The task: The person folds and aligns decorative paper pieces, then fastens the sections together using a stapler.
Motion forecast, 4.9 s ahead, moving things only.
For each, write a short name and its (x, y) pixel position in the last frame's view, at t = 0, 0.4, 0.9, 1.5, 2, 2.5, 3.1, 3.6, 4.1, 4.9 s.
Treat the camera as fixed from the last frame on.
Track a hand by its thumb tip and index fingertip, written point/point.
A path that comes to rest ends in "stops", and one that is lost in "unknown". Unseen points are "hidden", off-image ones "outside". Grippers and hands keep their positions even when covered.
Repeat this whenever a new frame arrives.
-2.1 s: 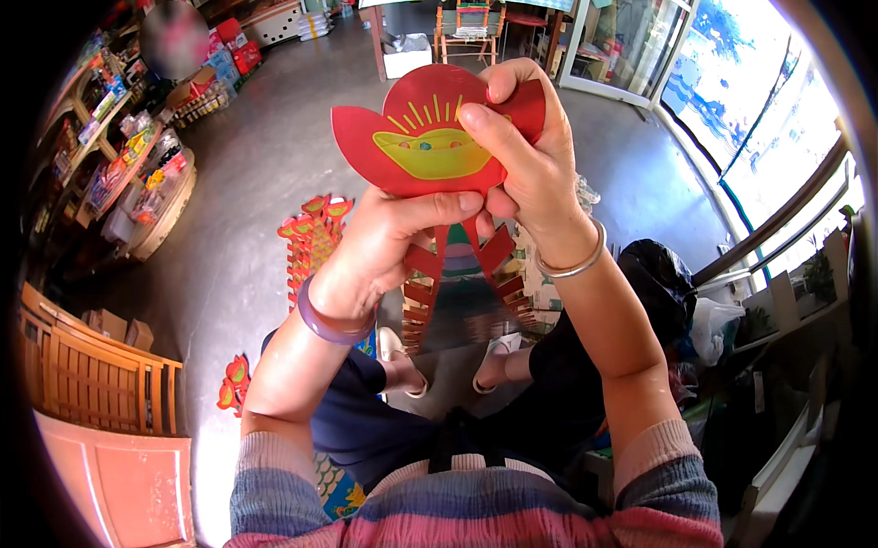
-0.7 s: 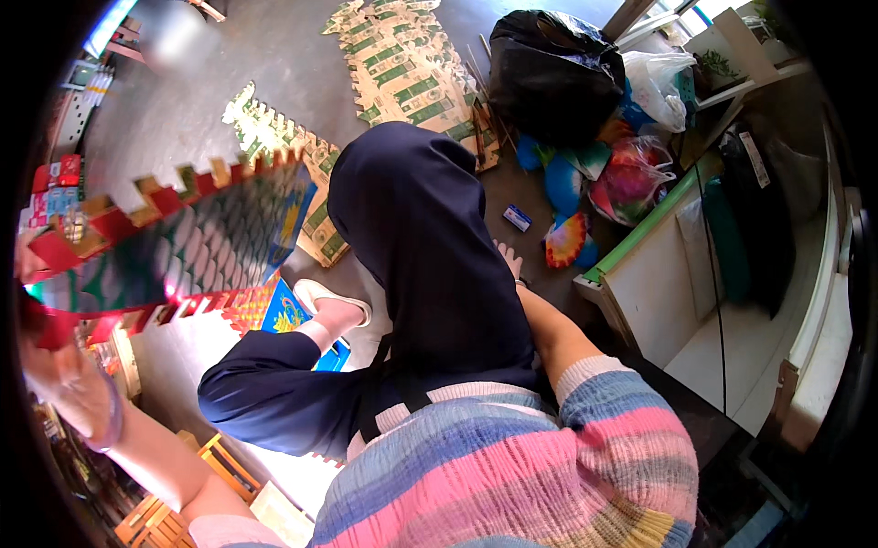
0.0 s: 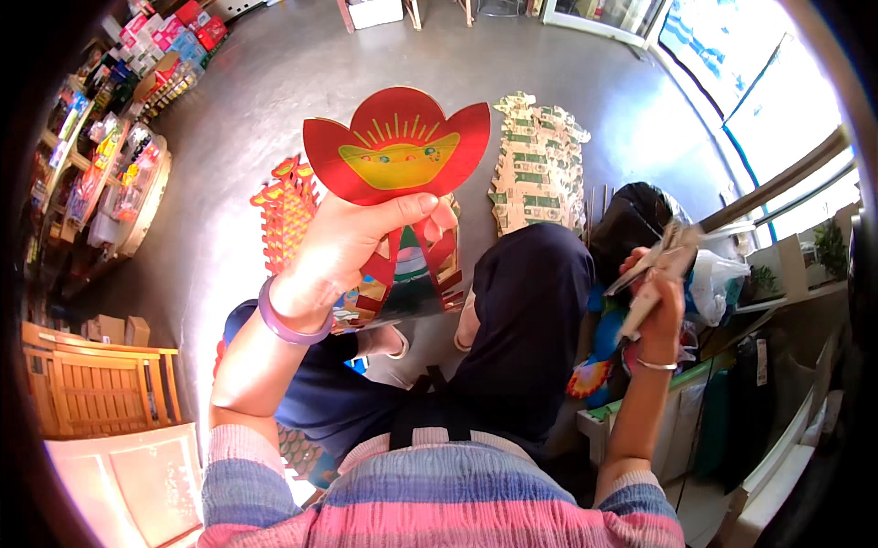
green-scaled paper decoration with red top and blue base: (409, 267) (385, 285) (384, 286) (386, 292) (315, 253) (299, 275) (295, 303) (293, 293) (299, 297) (412, 186)
white plier stapler: (658, 274) (604, 224) (520, 225) (501, 208) (512, 168) (497, 169) (476, 202) (478, 204) (478, 207) (634, 28)
left hand: (438, 198)/(447, 187) (410, 215)/(421, 193) (414, 220)/(426, 195) (417, 226)/(430, 204) (316, 115)/(343, 81) (272, 88)/(308, 70) (275, 105)/(315, 86) (287, 105)/(325, 77) (298, 95)/(337, 73) (351, 232)/(349, 194)
right hand: (664, 277)/(648, 251) (585, 263)/(576, 222) (530, 275)/(524, 239) (513, 259)/(515, 221) (558, 198)/(527, 125) (590, 179)/(511, 99) (566, 202)/(490, 137) (567, 202)/(491, 138) (567, 206)/(506, 149) (674, 76)/(657, 19)

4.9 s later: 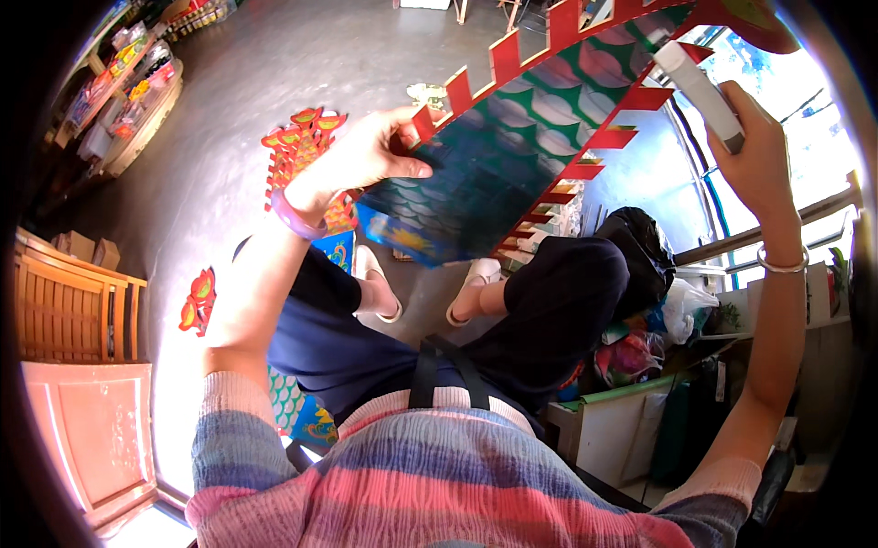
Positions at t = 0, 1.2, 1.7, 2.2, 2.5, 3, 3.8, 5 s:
green-scaled paper decoration with red top and blue base: (514, 144) (467, 135) (475, 127) (473, 141) (471, 141) (473, 147) (432, 119) (547, 173)
white plier stapler: (697, 93) (717, 106) (611, 175) (598, 176) (596, 176) (592, 176) (579, 216) (626, 236)
left hand: (428, 170)/(434, 137) (411, 132)/(403, 134) (416, 106)/(412, 108) (418, 110)/(430, 95) (415, 111)/(428, 97) (419, 111)/(432, 98) (365, 59)/(372, 52) (520, 301)/(529, 286)
right hand: (712, 130)/(713, 93) (713, 143)/(723, 101) (638, 198)/(631, 156) (630, 199)/(621, 161) (626, 200)/(620, 163) (623, 199)/(618, 165) (609, 230)/(598, 195) (608, 248)/(603, 218)

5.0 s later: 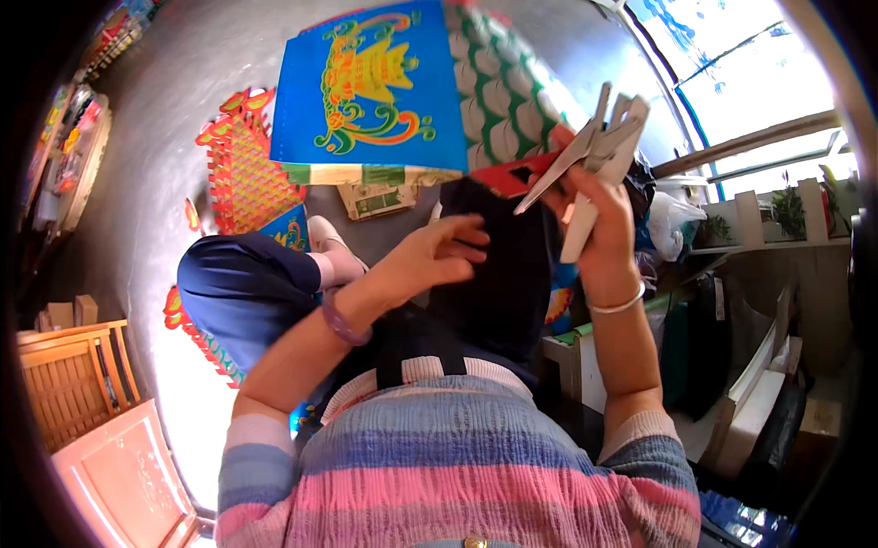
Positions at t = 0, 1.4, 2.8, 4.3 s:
green-scaled paper decoration with red top and blue base: (487, 96) (487, 166) (489, 153) (489, 17)
white plier stapler: (597, 158) (514, 301) (480, 275) (584, 69)
left hand: (478, 253)/(489, 230) (438, 221)/(426, 203) (443, 226)/(434, 223) (182, 266)/(188, 254)
right hand: (577, 174)/(566, 139) (500, 340)/(507, 314) (457, 315)/(474, 303) (556, 100)/(553, 78)

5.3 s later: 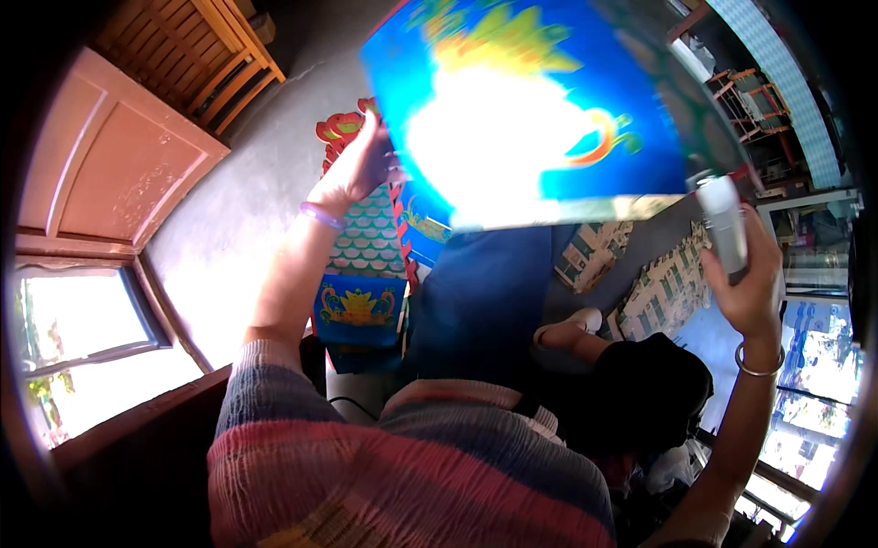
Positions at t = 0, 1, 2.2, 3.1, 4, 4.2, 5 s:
green-scaled paper decoration with red top and blue base: (604, 96) (363, 221) (364, 241) stops
white plier stapler: (723, 226) (663, 165) (716, 221) (708, 243) (711, 277) (713, 283) (728, 300)
left hand: (381, 124)/(403, 129) (348, 284)/(338, 271) (267, 350)/(269, 338) (262, 341)/(258, 334) (260, 332)/(257, 328) (261, 329)/(257, 325) (377, 187)/(380, 180)
right hand: (714, 251)/(729, 219) (645, 175)/(644, 179) (704, 223)/(701, 223) (698, 243)/(695, 240) (702, 277)/(697, 277) (705, 282)/(699, 281) (722, 301)/(720, 296)

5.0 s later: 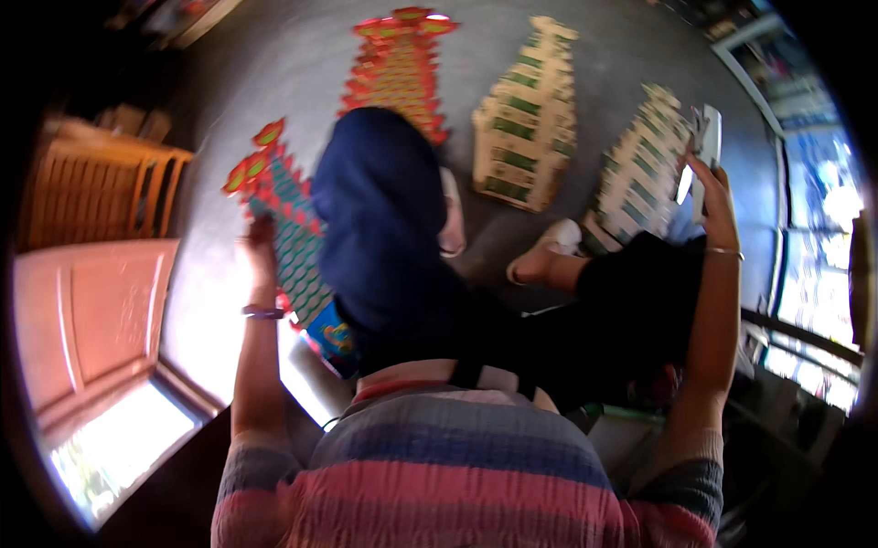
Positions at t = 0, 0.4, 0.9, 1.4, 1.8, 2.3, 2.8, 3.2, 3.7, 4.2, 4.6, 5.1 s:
green-scaled paper decoration with red top and blue base: (295, 247) (295, 247) (295, 247) (295, 247) (311, 267) (319, 264) (328, 264) (316, 262) (285, 210) hidden hidden hidden
white plier stapler: (702, 158) hidden hidden hidden hidden hidden hidden hidden hidden hidden (609, 298) (609, 298)
paper cutout with tan and green printed back: hidden hidden hidden hidden hidden hidden hidden hidden (656, 185) (649, 181) (671, 166) (674, 164)
left hand: (269, 226)/(270, 218) (416, 132)/(423, 117) (233, 108)/(240, 86) (312, 304)/(297, 291) (368, 326)/(348, 306) (342, 324)/(319, 336) (345, 324)/(324, 332) (333, 322)/(312, 311) (286, 237)/(283, 232) (473, 85)/(474, 69) (589, 179)/(587, 175) (630, 171)/(619, 178)
right hand: (694, 162)/(691, 155) (648, 273)/(652, 279) (570, 311)/(575, 313) (487, 260)/(494, 253) (419, 240)/(427, 230) (408, 233)/(415, 221) (431, 240)/(436, 228) (469, 253)/(474, 240) (599, 266)/(605, 255) (603, 226)/(610, 211) (639, 217)/(640, 222) (629, 216)/(633, 206)

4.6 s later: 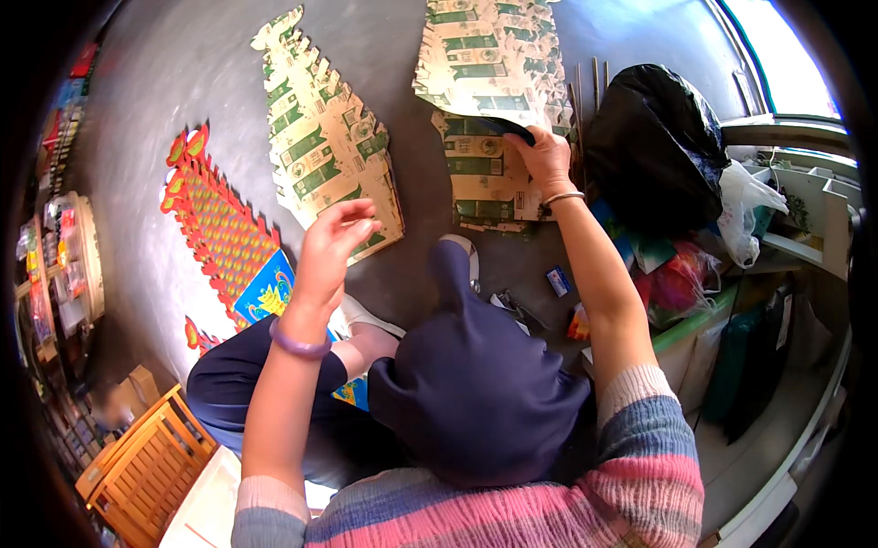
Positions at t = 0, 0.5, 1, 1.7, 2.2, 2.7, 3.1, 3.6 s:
paper cutout with tan and green printed back: (487, 55) (440, 91) (328, 147) (322, 194) (305, 233) (294, 362) (238, 328) hidden
green-scaled paper cutout with printed tan back: (491, 158) (491, 158) (470, 113) (490, 118) (504, 115) (219, 255) (313, 302) (266, 298)
left hand: (371, 219)/(375, 205) (422, 137)/(432, 144) (297, 187)/(292, 168) (301, 233)/(297, 218) (297, 255)/(278, 226) (238, 309)/(283, 271) (288, 331)/(242, 290) (187, 351)/(199, 330)
right hand: (518, 137)/(526, 138) (469, 192)/(463, 177) (511, 182)/(533, 180) (537, 173)/(533, 185) (587, 167)/(587, 166) (288, 382)/(289, 375) (343, 349)/(350, 282) (440, 358)/(404, 333)

